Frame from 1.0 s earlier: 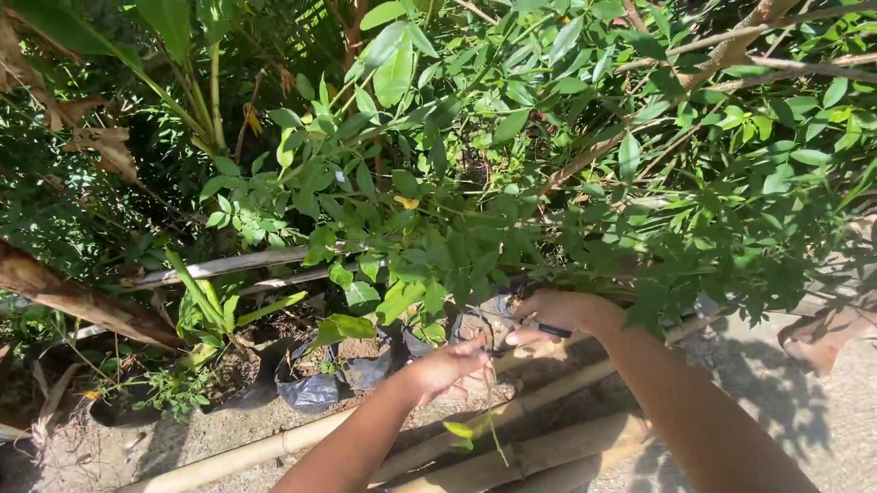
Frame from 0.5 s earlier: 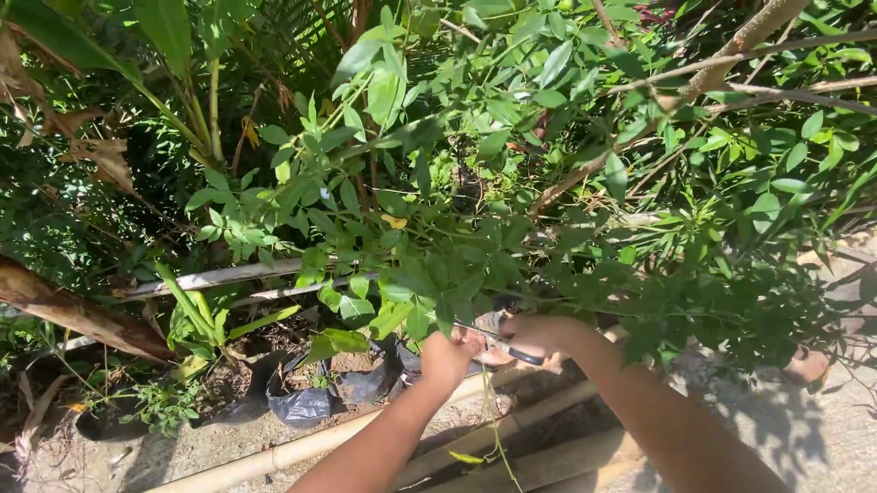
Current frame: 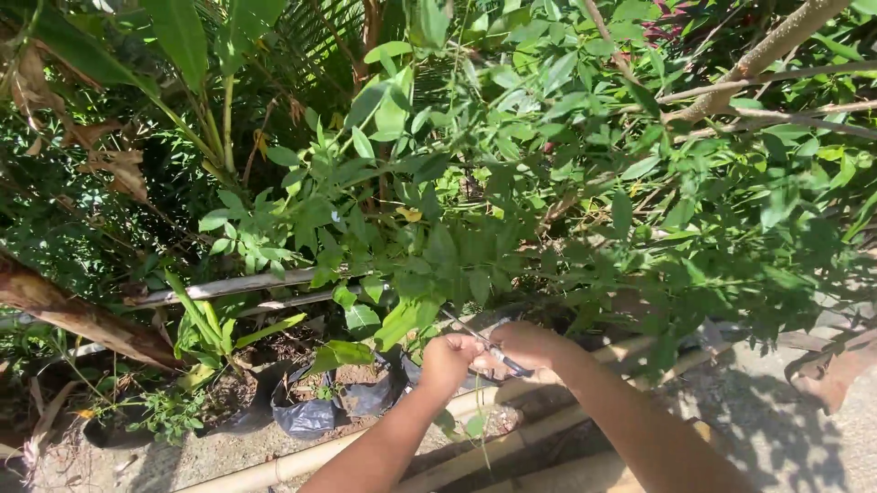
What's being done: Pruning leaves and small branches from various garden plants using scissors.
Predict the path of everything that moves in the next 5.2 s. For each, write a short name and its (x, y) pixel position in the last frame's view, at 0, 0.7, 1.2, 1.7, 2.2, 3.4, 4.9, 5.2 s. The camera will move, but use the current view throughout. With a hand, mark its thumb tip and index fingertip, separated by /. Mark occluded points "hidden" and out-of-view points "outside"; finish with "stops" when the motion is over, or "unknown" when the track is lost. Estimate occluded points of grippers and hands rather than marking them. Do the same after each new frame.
black-handled scissors: (493, 351) (520, 388) (589, 390) (752, 437) (746, 410) (729, 361) (730, 379) (715, 387)
thin stem with yellow-green leaves: (474, 422) (72, 98) hidden hidden hidden hidden hidden hidden
sprig with dark green leaves: hidden hidden hidden (684, 340) (684, 340) (691, 359) (650, 410) (646, 413)
left hand: (476, 348)/(481, 348) (94, 151)/(113, 134) (399, 350)/(417, 354) (602, 283)/(595, 270) (581, 274)/(584, 268) (641, 346)/(634, 361) (674, 339)/(675, 336) (671, 344)/(661, 342)
right hand: (475, 357)/(485, 362) (508, 405)/(537, 402) (587, 388)/(593, 400) (751, 443)/(722, 455) (752, 403)/(714, 416) (706, 348)/(695, 348) (708, 377)/(678, 370) (687, 384)/(693, 404)

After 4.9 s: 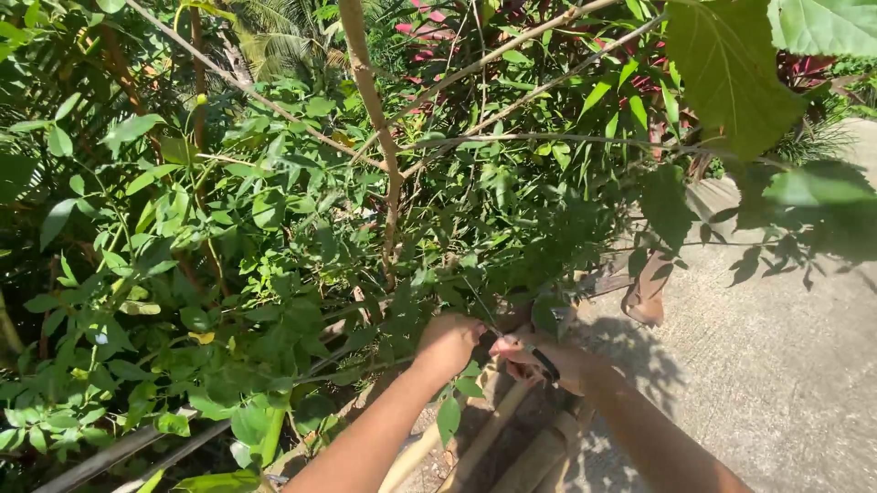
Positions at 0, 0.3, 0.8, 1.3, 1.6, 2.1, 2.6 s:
black-handled scissors: (518, 342) (511, 353) (510, 376) (529, 395) (550, 398) (471, 465) (377, 488)
sprig with dark green leaves: (458, 394) (459, 399) (478, 392) (471, 404) (455, 423) outside hidden
left hand: (478, 331)/(480, 328) (480, 336)/(474, 338) (518, 301)/(501, 267) (522, 318)/(511, 316) (475, 405)/(478, 406) outside outside
right hand: (500, 349)/(490, 354) (491, 361)/(506, 374) (494, 377)/(498, 375) (506, 398)/(517, 389) (525, 396)/(537, 389) (460, 485)/(496, 469) outside

